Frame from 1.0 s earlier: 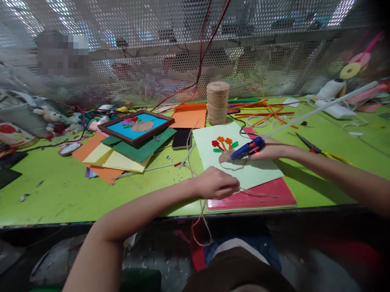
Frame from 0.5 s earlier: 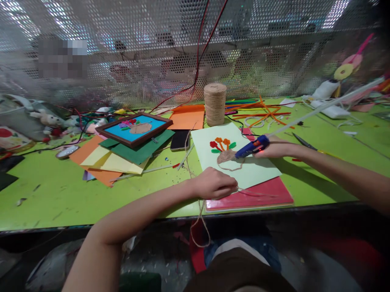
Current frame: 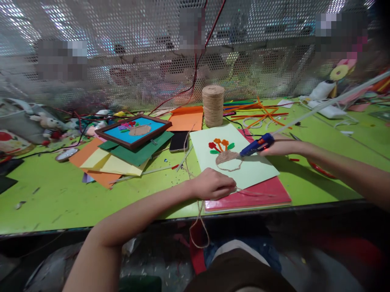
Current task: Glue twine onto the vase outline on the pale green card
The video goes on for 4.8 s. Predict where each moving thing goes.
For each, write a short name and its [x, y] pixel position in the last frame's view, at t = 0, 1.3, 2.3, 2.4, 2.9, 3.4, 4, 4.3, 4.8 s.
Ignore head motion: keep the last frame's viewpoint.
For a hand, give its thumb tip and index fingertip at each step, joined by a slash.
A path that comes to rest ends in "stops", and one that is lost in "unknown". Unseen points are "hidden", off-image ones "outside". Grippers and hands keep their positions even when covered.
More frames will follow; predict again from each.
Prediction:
blue hot glue gun: [259, 145] [283, 150] stops
left hand: [234, 190]/[231, 191] [239, 162]/[239, 166] [213, 162]/[219, 157] [213, 165]/[218, 157] [211, 162]/[214, 162] [212, 166]/[218, 165] [214, 166]/[220, 166] [214, 167]/[221, 165] [224, 166]/[226, 163]
right hand: [262, 154]/[264, 153] [237, 171]/[227, 145] [229, 151]/[229, 152] [231, 151]/[231, 152] [233, 155]/[233, 157] [233, 157]/[233, 159] [232, 158]/[233, 159] [232, 159]/[233, 160] [233, 155]/[235, 154]

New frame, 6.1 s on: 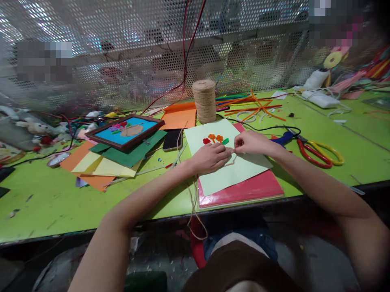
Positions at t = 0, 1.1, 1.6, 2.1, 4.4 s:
red and yellow handled scissors: [307, 144] hidden hidden hidden [309, 136]

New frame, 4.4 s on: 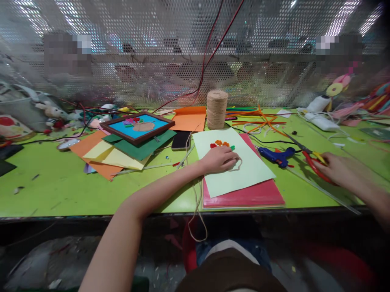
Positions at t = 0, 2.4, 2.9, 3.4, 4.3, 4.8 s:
blue hot glue gun: [277, 157] [271, 135] [241, 152] [239, 153] [247, 152] [253, 150]
red and yellow handled scissors: [309, 154] hidden [317, 163] stops
left hand: [236, 160]/[237, 158] [214, 144]/[211, 147] [222, 152]/[213, 151] stops
right hand: [308, 157]/[315, 162] [258, 145]/[265, 145] [238, 162]/[233, 157] [238, 162]/[234, 159] [245, 161]/[241, 159] [252, 159]/[257, 160]

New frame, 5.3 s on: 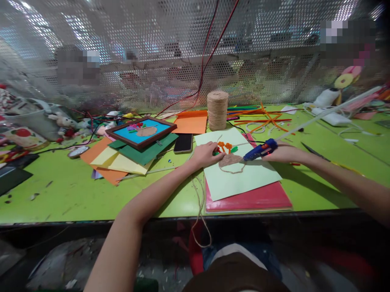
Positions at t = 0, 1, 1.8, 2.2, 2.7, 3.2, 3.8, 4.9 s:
blue hot glue gun: [262, 150] [274, 138] [279, 150] stops
left hand: [224, 153]/[216, 153] [225, 153]/[216, 152] [231, 150]/[226, 148] [244, 172]/[244, 164] [220, 153]/[224, 152] [222, 176]/[217, 168] [226, 179]/[218, 168] [228, 180]/[225, 171]
right hand: [263, 159]/[267, 159] [272, 145]/[271, 143] [243, 144]/[240, 143] [240, 128]/[243, 135] [238, 163]/[238, 166] [250, 153]/[254, 156] [228, 164]/[226, 165] [235, 162]/[240, 164]

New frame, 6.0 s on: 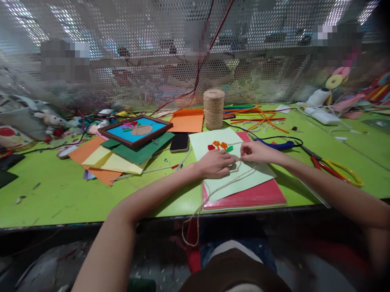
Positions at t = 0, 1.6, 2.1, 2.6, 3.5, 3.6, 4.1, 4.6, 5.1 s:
red and yellow handled scissors: [322, 162] [346, 170] [327, 162] [301, 163] [272, 173] [272, 173] [269, 173] stops
strand of jute twine: [199, 209] [201, 207] [200, 208] [201, 208] [199, 207] [199, 208] [190, 204] stops
left hand: [229, 168]/[234, 164] [231, 161]/[235, 156] [246, 187]/[236, 178] [230, 154]/[230, 152] [223, 149]/[219, 147] [223, 148]/[218, 146] [217, 142]/[213, 139] [214, 154]/[218, 150] [233, 170]/[232, 168]
right hand: [241, 159]/[243, 157] [338, 173]/[351, 180] [320, 171]/[325, 164] [302, 169]/[307, 159] [277, 177]/[277, 168] [277, 178]/[276, 168] stops

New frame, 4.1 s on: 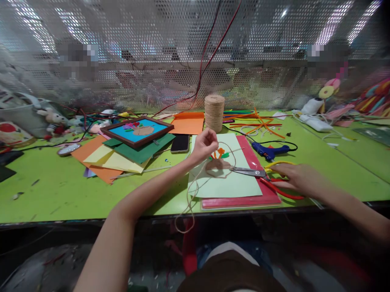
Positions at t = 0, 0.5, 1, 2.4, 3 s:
red and yellow handled scissors: [266, 174] [265, 174] [265, 173] [273, 166] [246, 139]
strand of jute twine: [190, 203] [190, 207] [188, 207] [187, 206] [181, 209]
pale green card with flower vase design: [222, 165] [222, 167] [221, 166] [221, 166] [235, 169]
left hand: [217, 144]/[213, 141] [213, 156]/[217, 152] [231, 172]/[230, 170] [221, 150]/[224, 149] [224, 179]/[225, 166]
right hand: [271, 180]/[269, 170] [272, 179]/[269, 171] [272, 179]/[269, 171] [278, 170]/[277, 167] [247, 143]/[247, 141]

